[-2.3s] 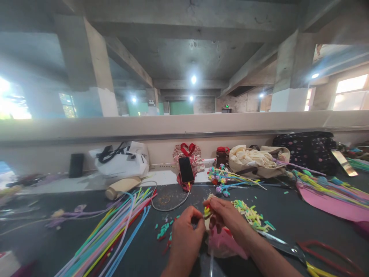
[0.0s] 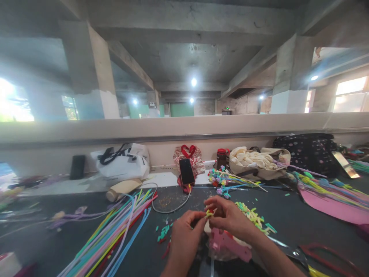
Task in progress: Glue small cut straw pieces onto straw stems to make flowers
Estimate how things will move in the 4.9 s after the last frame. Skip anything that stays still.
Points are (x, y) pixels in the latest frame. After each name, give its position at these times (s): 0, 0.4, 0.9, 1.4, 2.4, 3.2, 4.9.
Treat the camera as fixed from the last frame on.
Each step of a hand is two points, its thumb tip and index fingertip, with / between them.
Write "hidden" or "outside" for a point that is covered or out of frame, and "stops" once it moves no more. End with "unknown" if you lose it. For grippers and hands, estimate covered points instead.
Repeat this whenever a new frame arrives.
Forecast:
blue stem with red and yellow flower: (206, 219) (206, 218) (205, 219) (206, 220) (198, 221) (201, 225) (213, 225)
left hand: (206, 218)/(209, 219) (207, 217)/(208, 219) (206, 217)/(205, 220) (206, 218)/(204, 215) (201, 209)/(205, 219) (207, 211)/(210, 231) (199, 210)/(200, 220)
right hand: (212, 225)/(205, 208) (210, 222)/(205, 215) (210, 222)/(204, 215) (214, 219)/(208, 213) (208, 214)/(204, 217) (206, 217)/(207, 221) (208, 210)/(205, 216)

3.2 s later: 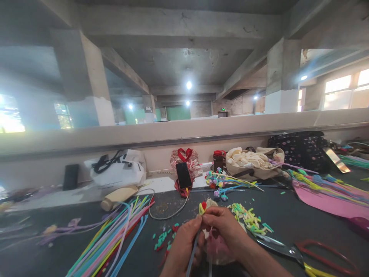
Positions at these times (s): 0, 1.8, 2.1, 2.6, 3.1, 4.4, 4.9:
blue stem with red and yellow flower: (198, 229) (209, 229) (206, 230) (201, 231) (201, 233) (205, 244) (199, 237)
left hand: (203, 215)/(207, 236) (195, 214)/(196, 225) (200, 218)/(203, 219) (200, 217)/(200, 223) (204, 219)/(199, 227) (210, 224)/(207, 230) (203, 222)/(203, 227)
right hand: (202, 221)/(204, 225) (203, 214)/(201, 220) (200, 220)/(204, 229) (204, 215)/(205, 221) (208, 213)/(207, 214) unknown

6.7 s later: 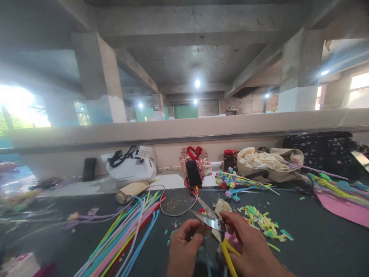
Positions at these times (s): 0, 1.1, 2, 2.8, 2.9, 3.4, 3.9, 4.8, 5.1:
blue stem with red and yellow flower: (205, 235) (203, 236) (195, 231) (194, 231) (194, 231) (193, 231) (194, 232) (194, 228) (192, 230)
scissors with red and yellow handles: (220, 227) (220, 228) (213, 228) (215, 229) (215, 229) (215, 229) (218, 229) (230, 214) (229, 219)
left hand: (204, 227)/(206, 231) (203, 227)/(204, 231) (193, 225)/(196, 228) (187, 226)/(192, 230) (187, 226)/(192, 230) (188, 224)/(192, 230) (189, 225)/(194, 230) (196, 219)/(196, 223) (193, 219)/(198, 228)
right hand: (231, 250)/(220, 219) (228, 247)/(217, 221) (227, 253)/(218, 221) (226, 253)/(216, 224) (227, 252)/(216, 224) (229, 252)/(215, 222) (234, 248)/(219, 222) (227, 225)/(221, 210) (225, 234)/(221, 212)

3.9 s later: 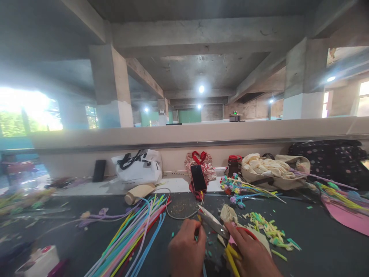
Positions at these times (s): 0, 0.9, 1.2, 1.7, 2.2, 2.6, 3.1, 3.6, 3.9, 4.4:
scissors with red and yellow handles: (224, 232) (236, 218) (233, 222) (223, 232) (221, 233) (222, 232) (221, 233) (226, 229) (221, 234) (220, 234)
left hand: (197, 228)/(201, 233) (204, 222)/(203, 225) (202, 221)/(205, 230) (202, 222)/(204, 230) (206, 228)/(210, 238) (208, 230)/(211, 236) (209, 227)/(212, 236) (205, 223)/(207, 227) (208, 223)/(210, 224) (211, 226)/(212, 221)
right hand: (241, 254)/(225, 227) (233, 229)/(228, 214) (232, 237)/(228, 216) (231, 257)/(222, 227) (235, 256)/(223, 224) (235, 253)/(225, 223) (237, 257)/(222, 226) (232, 252)/(224, 224) (235, 259)/(222, 226) (233, 256)/(221, 226)

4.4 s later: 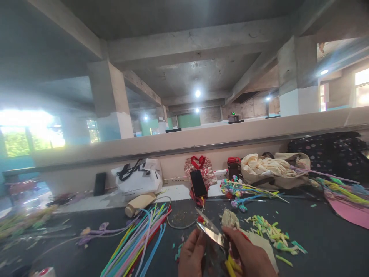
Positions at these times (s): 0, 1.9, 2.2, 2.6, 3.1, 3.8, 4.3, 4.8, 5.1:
blue stem with red and yellow flower: (204, 239) (211, 252) (211, 255) (209, 253) (213, 254) stops
scissors with red and yellow handles: (222, 241) hidden hidden (306, 253) (312, 257) (330, 266) stops
left hand: (208, 234)/(211, 229) (215, 239)/(215, 248) (216, 240)/(215, 247) (217, 241)/(214, 244) (219, 243)/(215, 246) unknown

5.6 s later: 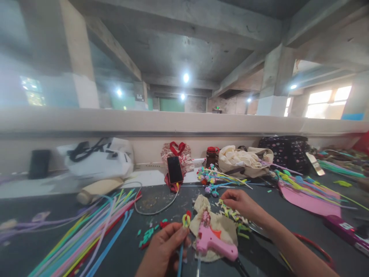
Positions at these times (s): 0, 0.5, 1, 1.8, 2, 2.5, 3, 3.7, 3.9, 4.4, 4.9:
blue stem with red and yellow flower: (183, 241) (170, 237) (171, 243) (172, 241) (173, 241) (170, 241) (172, 242) (177, 243) (183, 247) (186, 244) (187, 244)
pink hot glue gun: (212, 241) (212, 241) (212, 241) (212, 241) (212, 241) (212, 241) (212, 241) (212, 241) (211, 239) (214, 240) (233, 210)
small yellow cut straw piece: (221, 202) (182, 217) (177, 220) (178, 222) (179, 223) (179, 226) (177, 221) (185, 224) (190, 227) hidden hidden
left hand: (189, 227)/(186, 235) (174, 218)/(175, 226) (176, 222)/(175, 228) (175, 222)/(176, 227) (177, 223)/(179, 228) (174, 223)/(174, 228) (175, 222)/(176, 228) (185, 227)/(183, 236) (191, 231)/(189, 239) (192, 224)/(189, 229) (194, 225)/(189, 231)
right hand: (226, 204)/(223, 205) (187, 218)/(189, 221) (177, 222)/(183, 230) (179, 222)/(182, 227) (180, 223)/(179, 227) (182, 221)/(185, 224) (179, 220)/(182, 224) (216, 208)/(218, 217) (224, 250)/(221, 237) (223, 248)/(221, 244) (235, 218)/(228, 216)

